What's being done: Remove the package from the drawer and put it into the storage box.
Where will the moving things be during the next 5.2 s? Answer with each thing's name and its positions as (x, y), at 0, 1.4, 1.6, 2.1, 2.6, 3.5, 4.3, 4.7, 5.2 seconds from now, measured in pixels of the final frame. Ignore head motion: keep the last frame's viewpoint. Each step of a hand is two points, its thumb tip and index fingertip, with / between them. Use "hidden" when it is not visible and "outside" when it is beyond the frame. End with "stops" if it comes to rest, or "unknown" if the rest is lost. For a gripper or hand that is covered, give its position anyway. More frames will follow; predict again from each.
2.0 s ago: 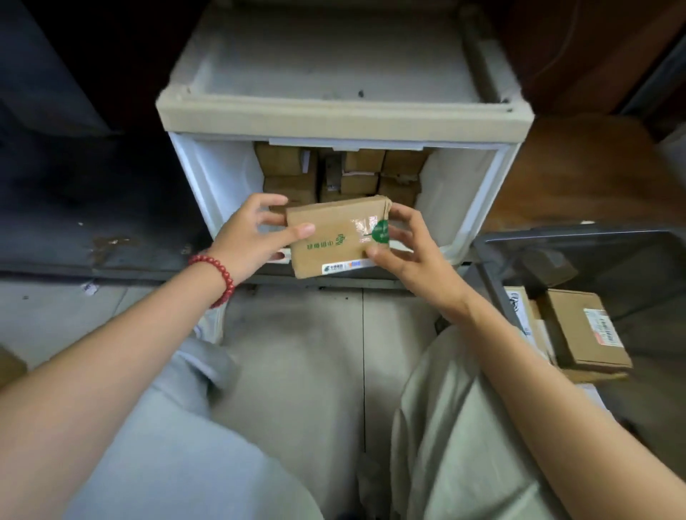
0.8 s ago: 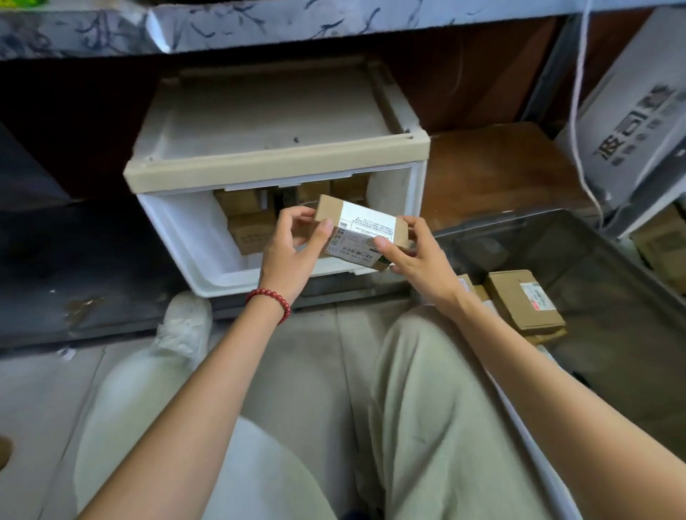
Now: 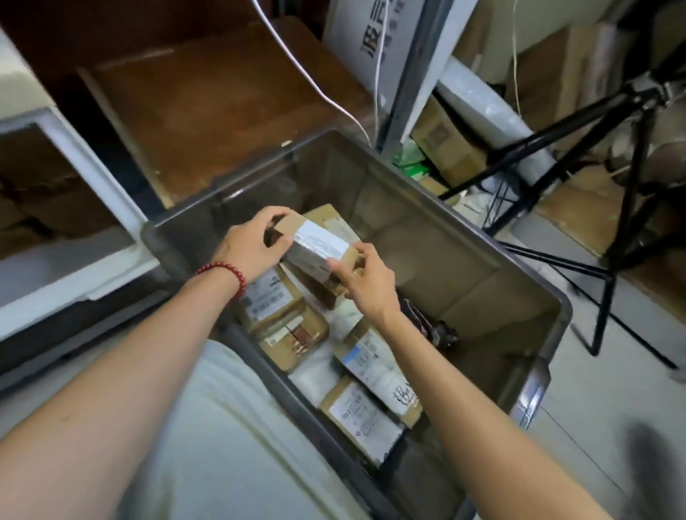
small cardboard box with green print: (315, 247) (285, 259) stops
left hand: (289, 236)/(288, 212) (226, 225)/(217, 201) (165, 247)/(153, 223) outside outside outside outside outside outside
right hand: (330, 257)/(349, 243) (276, 246)/(294, 230) (222, 230)/(243, 206) outside outside outside outside outside outside

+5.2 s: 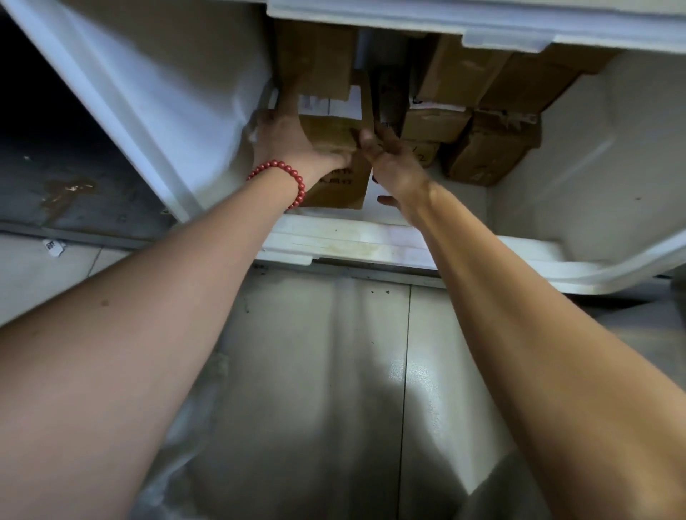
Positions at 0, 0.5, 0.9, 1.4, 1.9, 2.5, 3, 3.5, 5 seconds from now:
cardboard box with blue logo: (330, 155) (329, 169) (329, 325) outside (306, 515) (381, 512) hidden hidden outside
left hand: (356, 151)/(303, 92) (331, 134)/(272, 81) (355, 325)/(265, 202) outside/(181, 449) outside/(90, 433) (167, 472)/(201, 407) (537, 474)/(465, 340) unknown
right hand: (365, 132)/(370, 122) (383, 154)/(377, 127) (434, 300)/(428, 209) (519, 485)/(486, 354) (500, 382)/(478, 333) (553, 365)/(512, 316) unknown

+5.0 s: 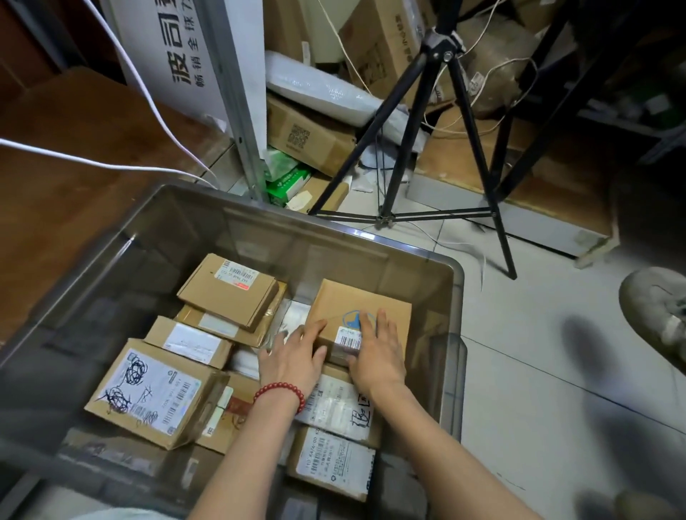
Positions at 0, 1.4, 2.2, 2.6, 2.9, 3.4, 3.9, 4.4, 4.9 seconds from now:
cardboard box with blue logo: (358, 319) (262, 478) stops
left hand: (321, 338)/(321, 313) outside outside outside outside outside unknown
right hand: (350, 348)/(366, 305) outside outside outside outside outside outside outside outside

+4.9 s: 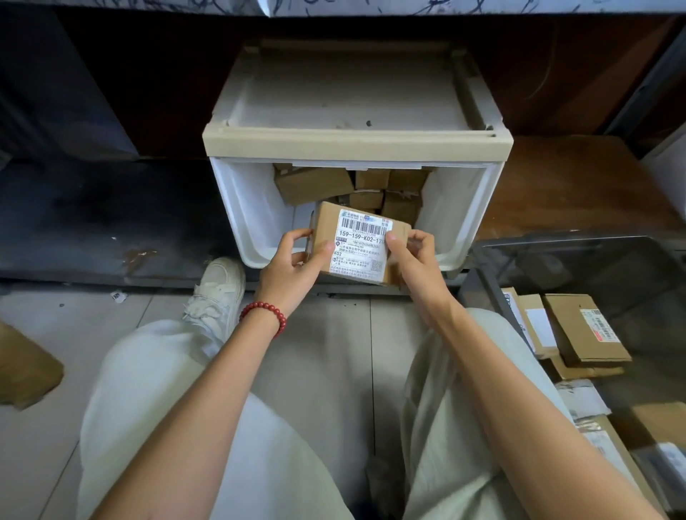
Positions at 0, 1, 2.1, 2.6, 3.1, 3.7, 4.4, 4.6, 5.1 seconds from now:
small taped cardboard box with white label: (359, 244) (628, 334) (593, 302) (605, 302) stops
left hand: (331, 240)/(315, 228) (615, 313)/(615, 293) (568, 309)/(574, 282) (555, 301)/(555, 269) (433, 259)/(421, 221) (307, 246)/(293, 212) (306, 228)/(295, 192) (308, 220)/(290, 183) (306, 208)/(280, 179)
right hand: (388, 233)/(399, 236) (640, 350)/(655, 363) (591, 322)/(648, 308) (603, 315)/(631, 306) (454, 264)/(466, 237) (351, 239)/(362, 213) (334, 203)/(342, 171) (340, 199)/(346, 165) (343, 191)/(348, 169)

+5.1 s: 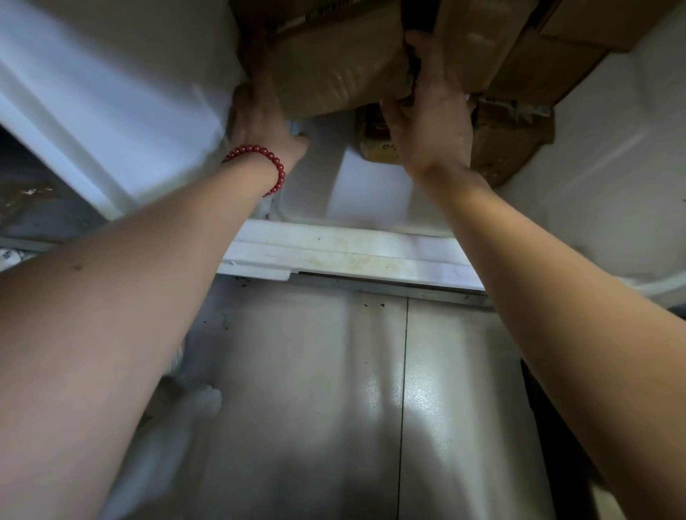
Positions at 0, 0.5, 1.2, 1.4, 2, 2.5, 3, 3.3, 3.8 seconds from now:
large tape-wrapped cardboard box with shipping label: (334, 62) (336, 70) (343, 107) (343, 125) (361, 309) (352, 417) (382, 428) outside outside
left hand: (309, 128)/(252, 52) (314, 116)/(263, 42) (348, 178)/(247, 76) (348, 193)/(220, 66) outside/(111, 333) unknown
right hand: (392, 91)/(411, 32) (409, 48)/(411, 45) (446, 117)/(438, 89) (458, 135)/(469, 110) (617, 513)/(604, 418) outside/(532, 420) outside/(515, 391) unknown

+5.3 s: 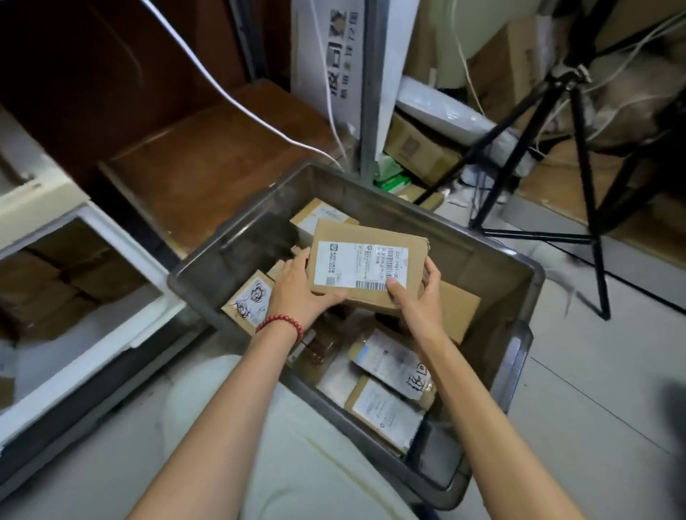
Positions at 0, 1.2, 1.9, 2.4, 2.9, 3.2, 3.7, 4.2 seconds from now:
large tape-wrapped cardboard box with shipping label: (367, 266) (433, 279) (376, 328) hidden hidden hidden hidden hidden
left hand: (345, 292)/(314, 246) (350, 285)/(332, 251) outside outside outside outside outside outside
right hand: (388, 279)/(421, 254) (425, 286)/(442, 261) (15, 403)/(37, 344) (4, 409)/(13, 361) outside (6, 378)/(1, 348) (10, 386)/outside (16, 437)/(11, 377)

